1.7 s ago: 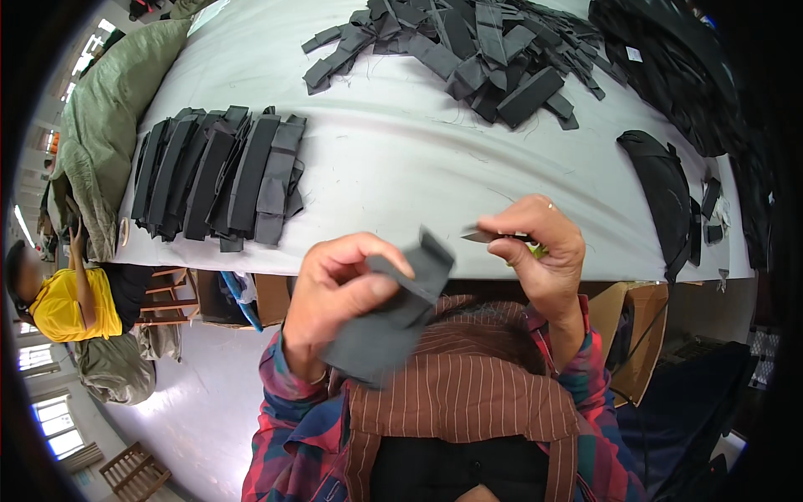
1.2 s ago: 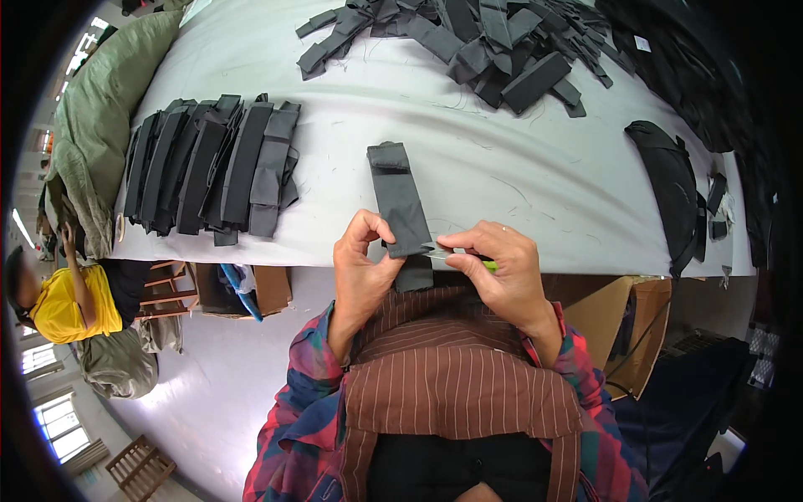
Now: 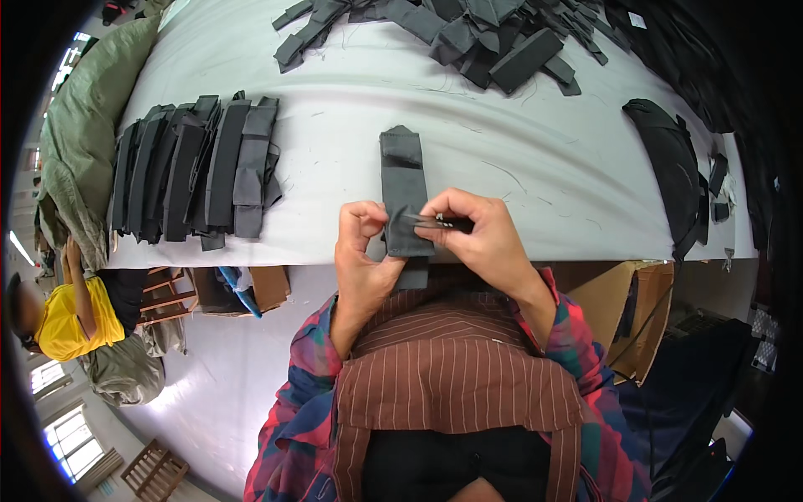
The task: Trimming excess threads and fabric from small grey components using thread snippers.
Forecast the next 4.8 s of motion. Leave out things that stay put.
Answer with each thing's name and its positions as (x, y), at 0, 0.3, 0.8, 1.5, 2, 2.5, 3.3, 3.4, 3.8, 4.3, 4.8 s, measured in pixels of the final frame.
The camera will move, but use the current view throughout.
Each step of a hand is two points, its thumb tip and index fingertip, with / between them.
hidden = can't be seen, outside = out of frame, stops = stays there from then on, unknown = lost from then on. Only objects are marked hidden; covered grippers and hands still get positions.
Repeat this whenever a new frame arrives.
thread snippers with neon ribbon: (442, 222) (427, 273) (459, 229) (428, 226) (427, 226) (423, 230) (418, 232) (419, 232) (418, 232) (445, 196) (445, 217)
grey fabric strap component: (405, 205) (400, 188) (401, 206) (413, 209) (412, 214) (413, 219) (411, 220) (412, 220) (414, 219) (414, 193) (428, 221)
left hand: (412, 236)/(388, 226) (405, 231)/(399, 213) (399, 235)/(397, 213) (416, 246)/(408, 228) (415, 253)/(409, 237) (414, 255)/(407, 238) (412, 259)/(412, 237) (411, 257)/(411, 235) (414, 260)/(414, 239) (427, 255)/(422, 238) (439, 228)/(405, 170)
right hand: (428, 231)/(426, 221) (433, 264)/(425, 256) (436, 249)/(440, 217) (431, 235)/(430, 219) (429, 232)/(432, 219) (428, 236)/(427, 221) (425, 235)/(424, 223) (423, 235)/(422, 223) (424, 236)/(425, 225) (417, 216)/(433, 181) (440, 224)/(434, 181)

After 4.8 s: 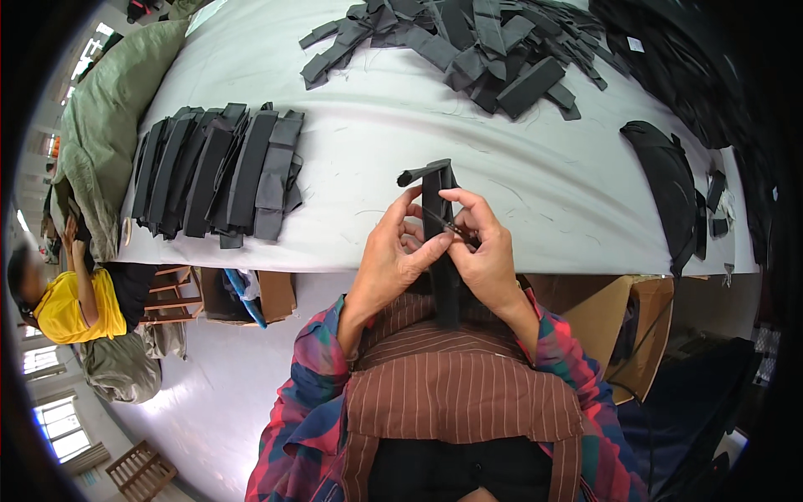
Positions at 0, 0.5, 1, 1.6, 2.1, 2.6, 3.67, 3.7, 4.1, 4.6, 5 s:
thread snippers with neon ribbon: (454, 228) (460, 220) (489, 239) (493, 256) (491, 259) (493, 256) (466, 254) (466, 254) (468, 257) (513, 252) (472, 287)
grey fabric strap component: (439, 232) (420, 212) (435, 230) (447, 222) (456, 224) (456, 224) (448, 223) (448, 223) (437, 235) (411, 272) (419, 282)
left hand: (449, 238)/(419, 185) (431, 230)/(412, 185) (447, 229)/(432, 201) (462, 243)/(445, 201) (471, 245)/(453, 206) (473, 246)/(456, 206) (461, 246)/(447, 198) (461, 247)/(446, 198) (441, 261)/(428, 217) (395, 314)/(416, 236) (408, 332)/(443, 253)
right hand: (449, 236)/(446, 194) (454, 226)/(450, 192) (489, 247)/(492, 231) (498, 260)/(505, 254) (500, 261)/(505, 255) (503, 256)/(507, 256) (487, 260)/(480, 253) (486, 260)/(479, 253) (479, 259)/(481, 255) (490, 253)/(480, 241) (448, 306)/(436, 304)

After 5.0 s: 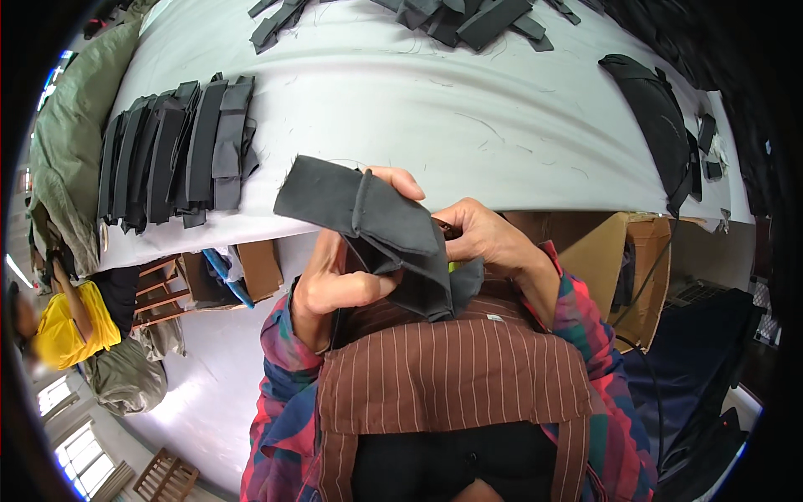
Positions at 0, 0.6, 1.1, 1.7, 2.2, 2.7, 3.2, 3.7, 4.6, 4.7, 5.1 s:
thread snippers with neon ribbon: (447, 230) (445, 240) (449, 244) (431, 222) (443, 135) (471, 112) (462, 123) (467, 121) (436, 50) (433, 50) (420, 73)
grey fabric strap component: (383, 228) (393, 234) (398, 234) (348, 244) (152, 162) (157, 159) stops
grey fabric strap component: hidden hidden hidden hidden hidden hidden hidden (399, 25) (384, 106) (386, 113) (379, 148)
grey fabric strap component: hidden hidden hidden hidden outside outside outside outside outside outside (471, 13)
left hand: (373, 286)/(405, 191) (371, 290)/(409, 206) (377, 296)/(412, 212) (333, 294)/(352, 202) (151, 155)/(117, 140) (214, 57)/(209, 44) outside outside (356, 87)/(396, 80) (358, 95)/(401, 91) (347, 133)/(397, 138)
right hand: (422, 254)/(410, 253) (416, 265)/(412, 264) (419, 267)/(410, 266) (428, 229)/(430, 226) (433, 131)/(424, 125) (446, 113)/(426, 125) (452, 120)/(440, 120) (452, 117)/(439, 118) (451, 50)/(441, 42) (442, 55)/(437, 47) (420, 84)/(412, 60)

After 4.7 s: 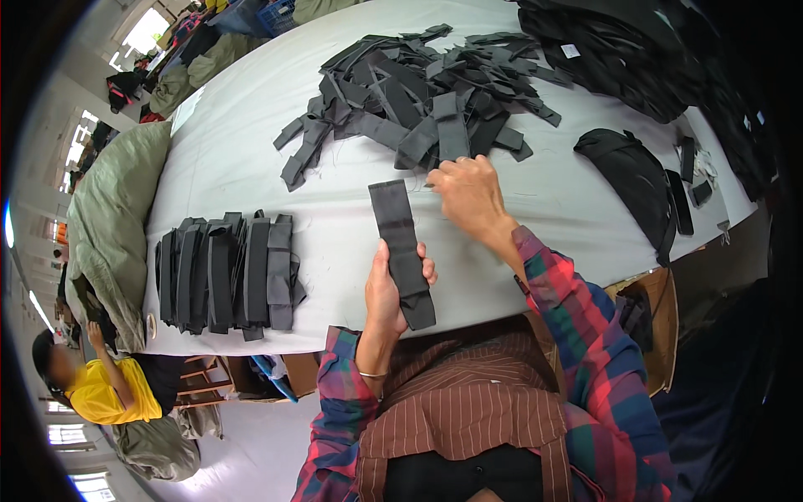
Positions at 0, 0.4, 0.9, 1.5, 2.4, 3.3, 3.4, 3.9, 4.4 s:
thread snippers with neon ribbon: (433, 186) (424, 222) (414, 245) (447, 266) (429, 252) (453, 265) (444, 301) (431, 319) (440, 304)
grey fabric strap component: (403, 254) (401, 283) (406, 300) (395, 308) (411, 319) (387, 316) (393, 302) (383, 302) (393, 301)
left hand: (379, 241)/(412, 232) (375, 273)/(413, 274) (381, 286)/(419, 288) (370, 294)/(409, 298) (389, 306)/(417, 303) (363, 303)/(398, 304) (366, 289)/(399, 286) (384, 295)/(393, 293) (397, 307)/(392, 279)
right hand: (440, 189)/(435, 182) (425, 230)/(416, 211) (420, 249)/(410, 232) (439, 272)/(433, 256) (433, 260)/(431, 246) (441, 283)/(438, 260) (424, 314)/(424, 283) (419, 328)/(410, 304) (428, 317)/(417, 291)

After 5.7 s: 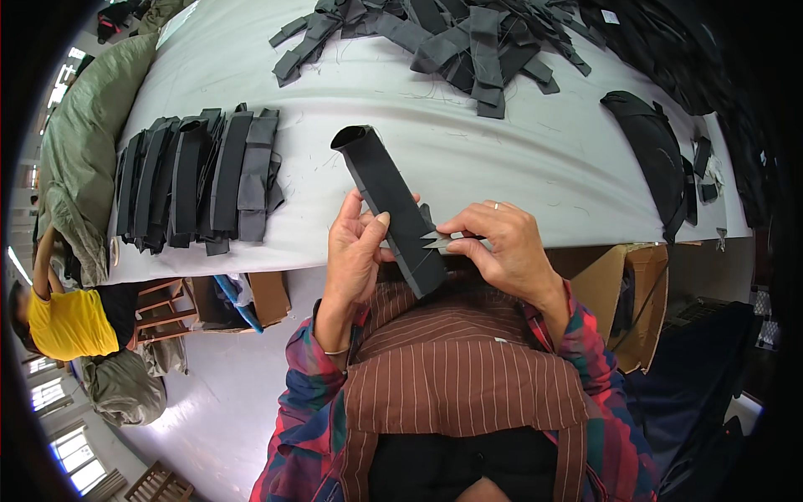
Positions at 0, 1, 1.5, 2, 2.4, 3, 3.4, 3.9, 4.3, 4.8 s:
thread snippers with neon ribbon: (449, 238) (476, 209) (458, 202) (462, 227) (452, 238) (517, 202) (533, 122) (453, 188) (467, 189) (449, 228)
grey fabric strap component: (391, 211) (398, 199) (419, 195) (382, 197) (372, 198) (417, 215) (453, 207) (434, 184) stops
left hand: (388, 212)/(385, 182) (380, 201)/(420, 210) (391, 208)/(427, 223) (376, 199)/(393, 180) (371, 202)/(384, 175) (342, 208)/(339, 184) (407, 261)/(417, 227) (417, 233)/(416, 209) (421, 236)/(416, 212) (425, 221)/(417, 217)
right hand: (454, 246)/(451, 231) (452, 215)/(447, 212) (433, 202)/(432, 198) (432, 234)/(430, 233) (449, 247)/(446, 229) (495, 223)/(484, 196) (510, 140)/(499, 121) (450, 195)/(450, 176) (464, 195)/(465, 184) (454, 235)/(449, 219)

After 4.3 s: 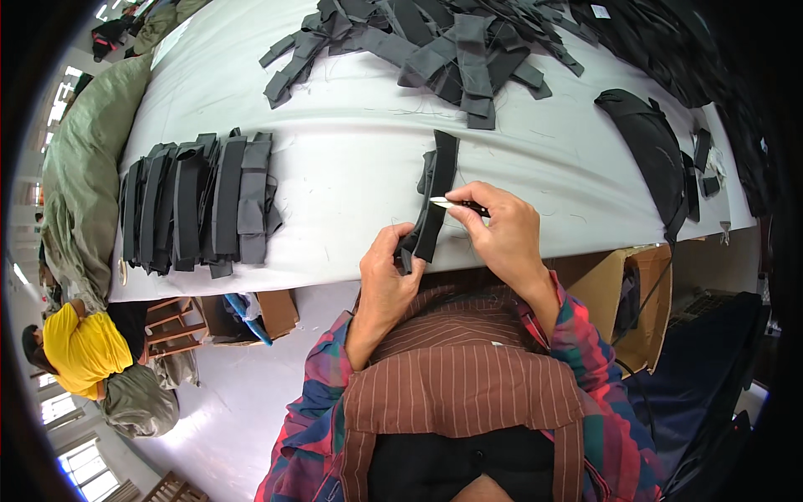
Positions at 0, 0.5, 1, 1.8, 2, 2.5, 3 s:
thread snippers with neon ribbon: (459, 205) (442, 245) (438, 252) (499, 181) (463, 226) (462, 240) (454, 242)
grey fabric strap component: (432, 201) (428, 201) (429, 200) (434, 232) (420, 231) stops
left hand: (417, 251)/(411, 229) (419, 237)/(411, 234) (420, 242)/(414, 236) (419, 263)/(421, 256) (405, 247)/(412, 242) stops
right hand: (455, 211)/(457, 199) (446, 252)/(441, 236) (436, 264)/(429, 234) (475, 189)/(478, 177) (464, 235)/(465, 208) (449, 250)/(445, 229) (461, 247)/(458, 234)

